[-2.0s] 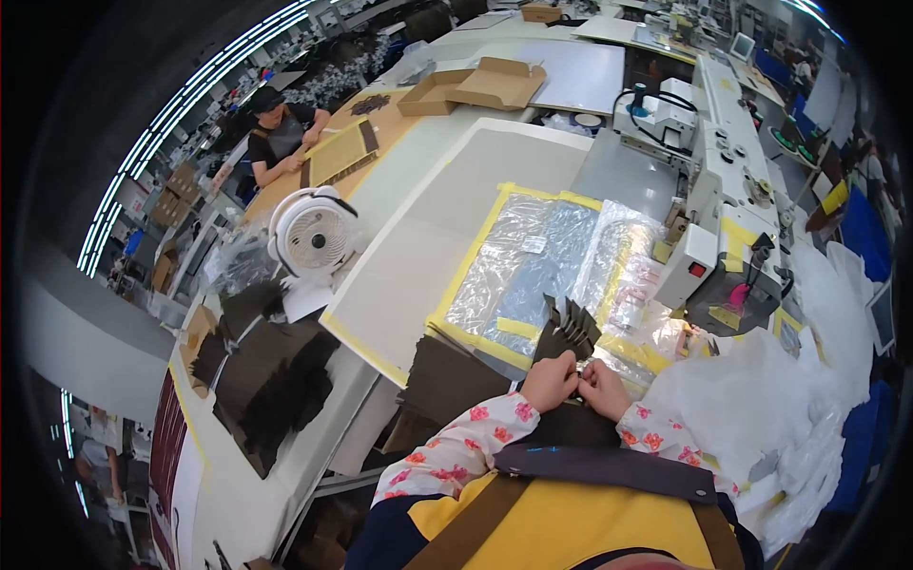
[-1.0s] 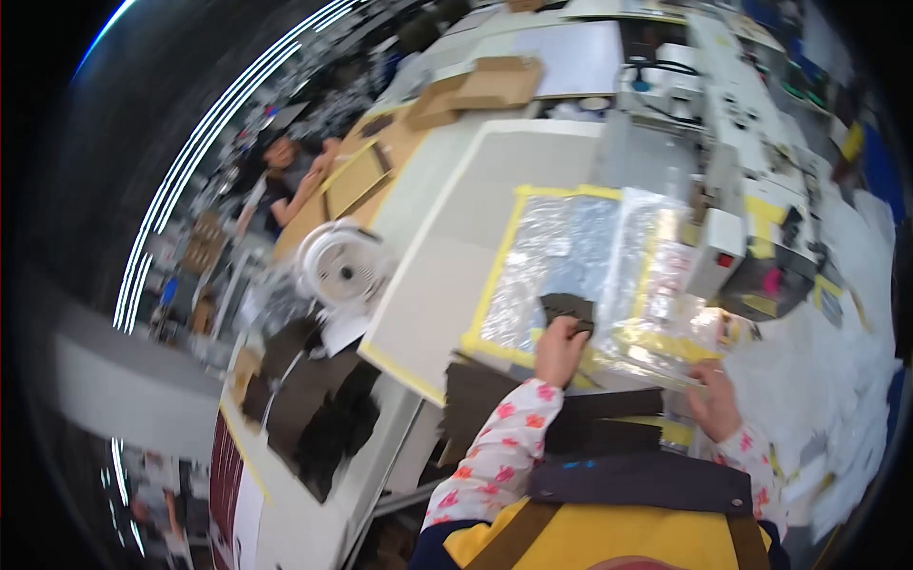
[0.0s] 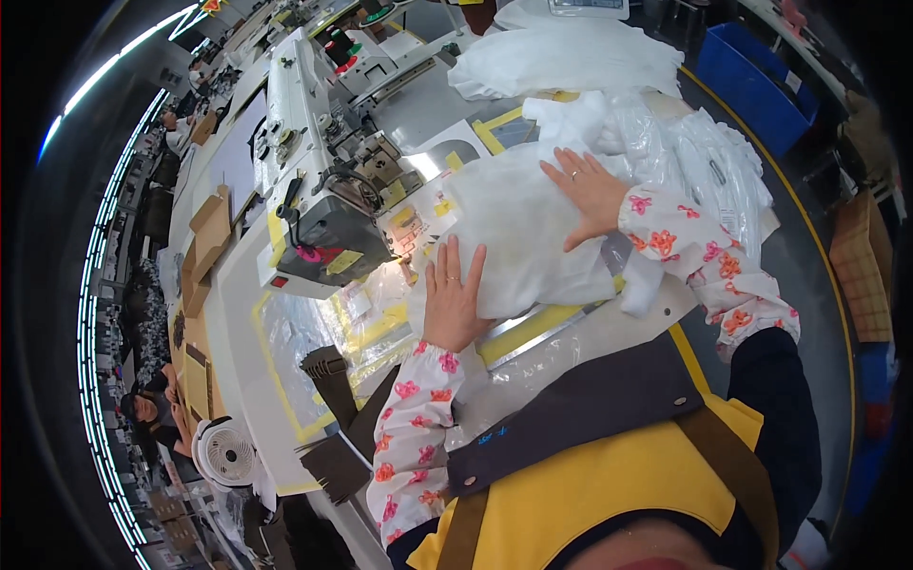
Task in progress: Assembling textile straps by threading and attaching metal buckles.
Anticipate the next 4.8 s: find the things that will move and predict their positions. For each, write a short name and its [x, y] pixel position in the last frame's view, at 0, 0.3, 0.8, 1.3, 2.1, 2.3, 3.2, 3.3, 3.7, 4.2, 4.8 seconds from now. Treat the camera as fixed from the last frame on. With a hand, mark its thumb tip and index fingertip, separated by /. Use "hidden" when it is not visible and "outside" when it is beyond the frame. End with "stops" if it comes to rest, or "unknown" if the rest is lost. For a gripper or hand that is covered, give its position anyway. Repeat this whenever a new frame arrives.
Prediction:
white wrapping sheet: [521, 235] [529, 232] [591, 109] [586, 72] [565, 57] stops
white wrap roll containing buckles: hidden hidden hidden hidden [567, 145] [567, 145] [611, 180] [612, 188] [514, 280] [464, 321] [456, 333]
left hand: [490, 313]/[482, 248] [525, 294]/[531, 225] [488, 128]/[494, 115] [511, 42]/[518, 31] [540, 307]/[539, 276] [544, 343]/[535, 316] [598, 205]/[583, 192] [596, 219]/[581, 205] [501, 306]/[493, 268] [463, 318]/[484, 320] [450, 331]/[462, 317]
right hand: [579, 246]/[550, 166] [590, 299]/[563, 255] [674, 70]/[664, 57] [656, 48]/[650, 38] [657, 83]/[643, 70] [660, 144]/[643, 121] [672, 218]/[671, 177] [674, 216]/[674, 175] [592, 275]/[566, 261] [503, 294]/[489, 302] [468, 252]/[458, 233]

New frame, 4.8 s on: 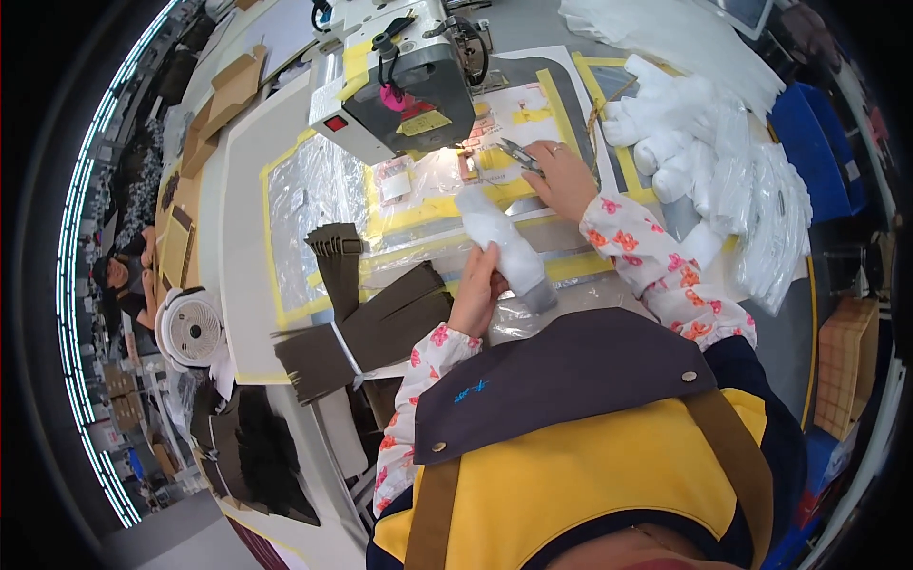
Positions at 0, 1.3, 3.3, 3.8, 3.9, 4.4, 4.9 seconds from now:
white wrap roll containing buckles: [504, 249] [503, 235] [520, 245] [509, 249] [507, 246] [546, 237] [525, 224]
metal thread snips on a cord: [521, 155] [607, 157] [607, 157] [607, 157] [607, 157] [651, 109] [646, 99]
left hand: [492, 246]/[506, 236] [530, 252]/[515, 256] [513, 266]/[491, 238] [522, 272]/[502, 245] [511, 260]/[499, 240] [499, 213]/[525, 200] [530, 272]/[542, 245]
right hand: [533, 172]/[529, 149] [533, 263]/[523, 236] [542, 253]/[537, 237] [528, 286]/[522, 262] [530, 278]/[518, 259] [649, 112]/[643, 94] [548, 191]/[546, 160]

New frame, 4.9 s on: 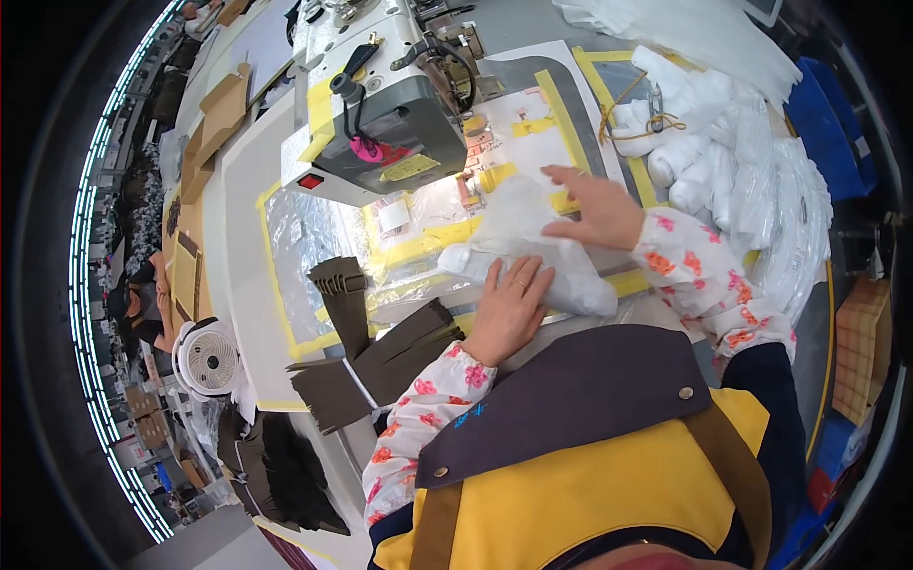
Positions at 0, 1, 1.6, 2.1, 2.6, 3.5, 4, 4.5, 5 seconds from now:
bundle of dark olive fabric straps: [364, 380] [364, 380] [364, 380] [364, 380] [364, 380] [357, 383] [343, 393] [370, 359] [370, 364]
white wrap roll containing buckles: [531, 256] [585, 221] [592, 220] [589, 216] [562, 234] stops
left hand: [539, 302]/[550, 276] [533, 272]/[540, 262] [531, 295]/[534, 278] [508, 304]/[520, 291] [535, 380]/[533, 309] [444, 334]/[447, 324] [485, 381]/[486, 362] [451, 308]/[447, 304] [457, 308]/[455, 303]
right hand: [553, 217]/[549, 181] [667, 108]/[669, 108] [680, 62]/[684, 64] [622, 216]/[619, 179] [697, 254]/[711, 187] [442, 318]/[439, 297] [457, 343]/[448, 340] [470, 331]/[463, 303] [461, 337]/[452, 321]

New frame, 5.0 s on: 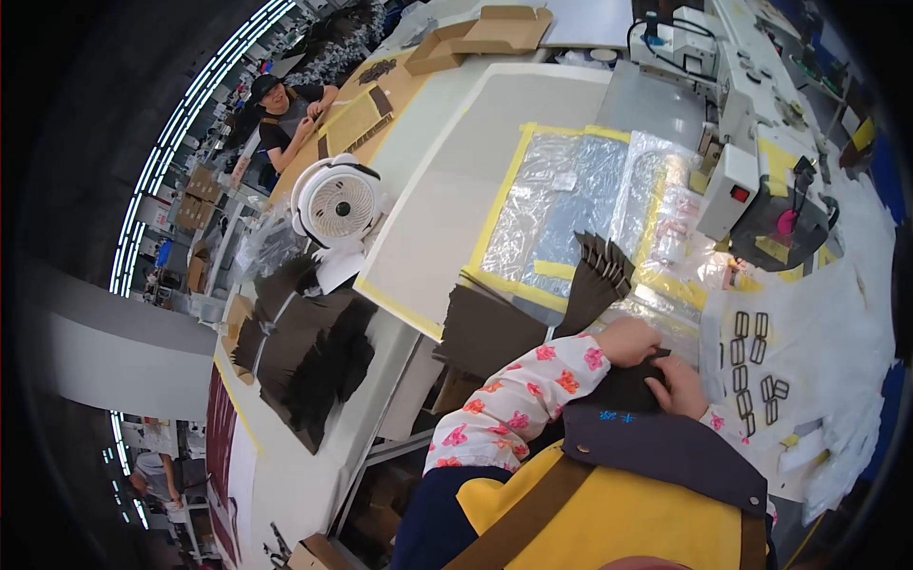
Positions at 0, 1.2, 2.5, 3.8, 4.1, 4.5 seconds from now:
dark metal slider buckle: [760, 325] [755, 294] [624, 324] hidden hidden hidden
dark metal slider buckle: [740, 325] [740, 325] [740, 325] [749, 325] [746, 318] [730, 305]
left hand: [654, 352]/[652, 346] [645, 298]/[645, 295] [619, 326]/[612, 320] [646, 347]/[642, 341] [647, 326]/[647, 320] [636, 299]/[637, 295]
right hand: [651, 377]/[658, 360] [754, 299]/[760, 296] [625, 329]/[631, 330] [745, 329]/[757, 321] [749, 315]/[757, 310] [729, 317]/[735, 311]

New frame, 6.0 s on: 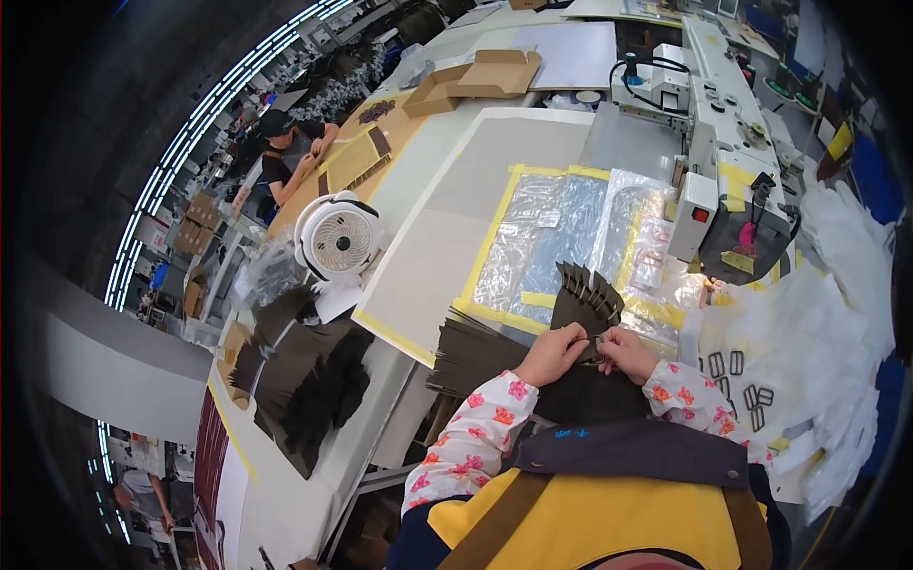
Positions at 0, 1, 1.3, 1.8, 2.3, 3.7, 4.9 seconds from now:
dark metal slider buckle: [736, 362] [736, 362] [712, 365] [675, 345] [640, 363] [606, 348] [612, 346]
left hand: [586, 342]/[580, 339] [590, 306]/[587, 290] [616, 365]/[611, 361] [610, 330]/[612, 327] [617, 346]/[617, 343] [607, 330]/[613, 330] [606, 354]/[603, 341]
right hand: [597, 344]/[601, 346] [739, 351]/[745, 350] [709, 370]/[717, 362] [678, 342]/[674, 347] [646, 364]/[647, 358] [613, 349]/[609, 348] [626, 341]/[634, 335]

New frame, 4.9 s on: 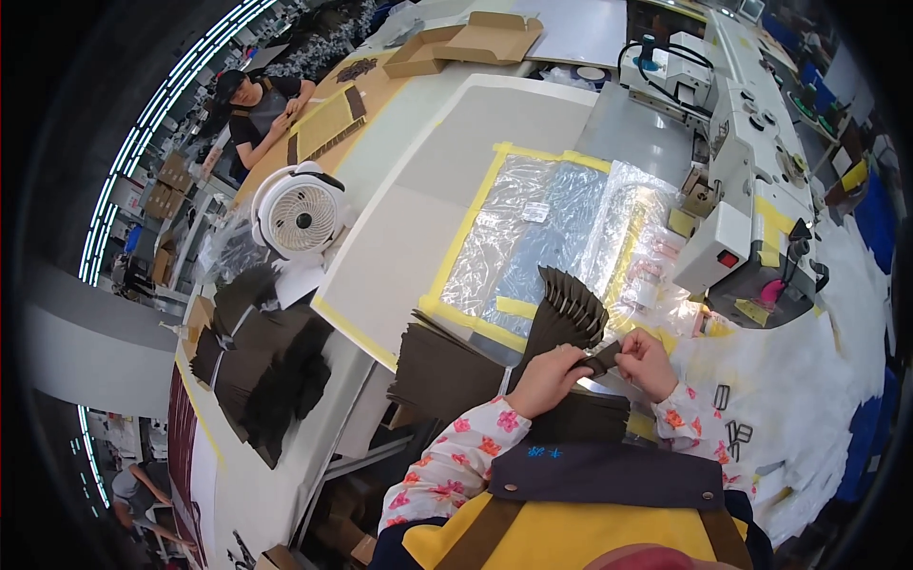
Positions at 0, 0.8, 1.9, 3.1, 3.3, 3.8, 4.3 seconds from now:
bundle of dark olive fabric straps: [509, 383] [493, 370] [488, 361] [502, 346] [494, 355] [493, 365] [483, 365]
dark metal slider buckle: [720, 396] [720, 396] [676, 359] [604, 355] [590, 348] [578, 342] [558, 345]
left hand: [586, 371]/[585, 357] [527, 286]/[505, 268] [592, 368]/[589, 362] [595, 349]/[594, 350] [591, 333]/[592, 334] [578, 357]/[578, 352] [556, 350]/[550, 346]
right hand: [610, 358]/[619, 352] [575, 427]/[594, 398] [674, 356]/[672, 356] [610, 343]/[611, 349] [603, 340]/[602, 343] [574, 348]/[579, 346] [564, 357]/[570, 351]

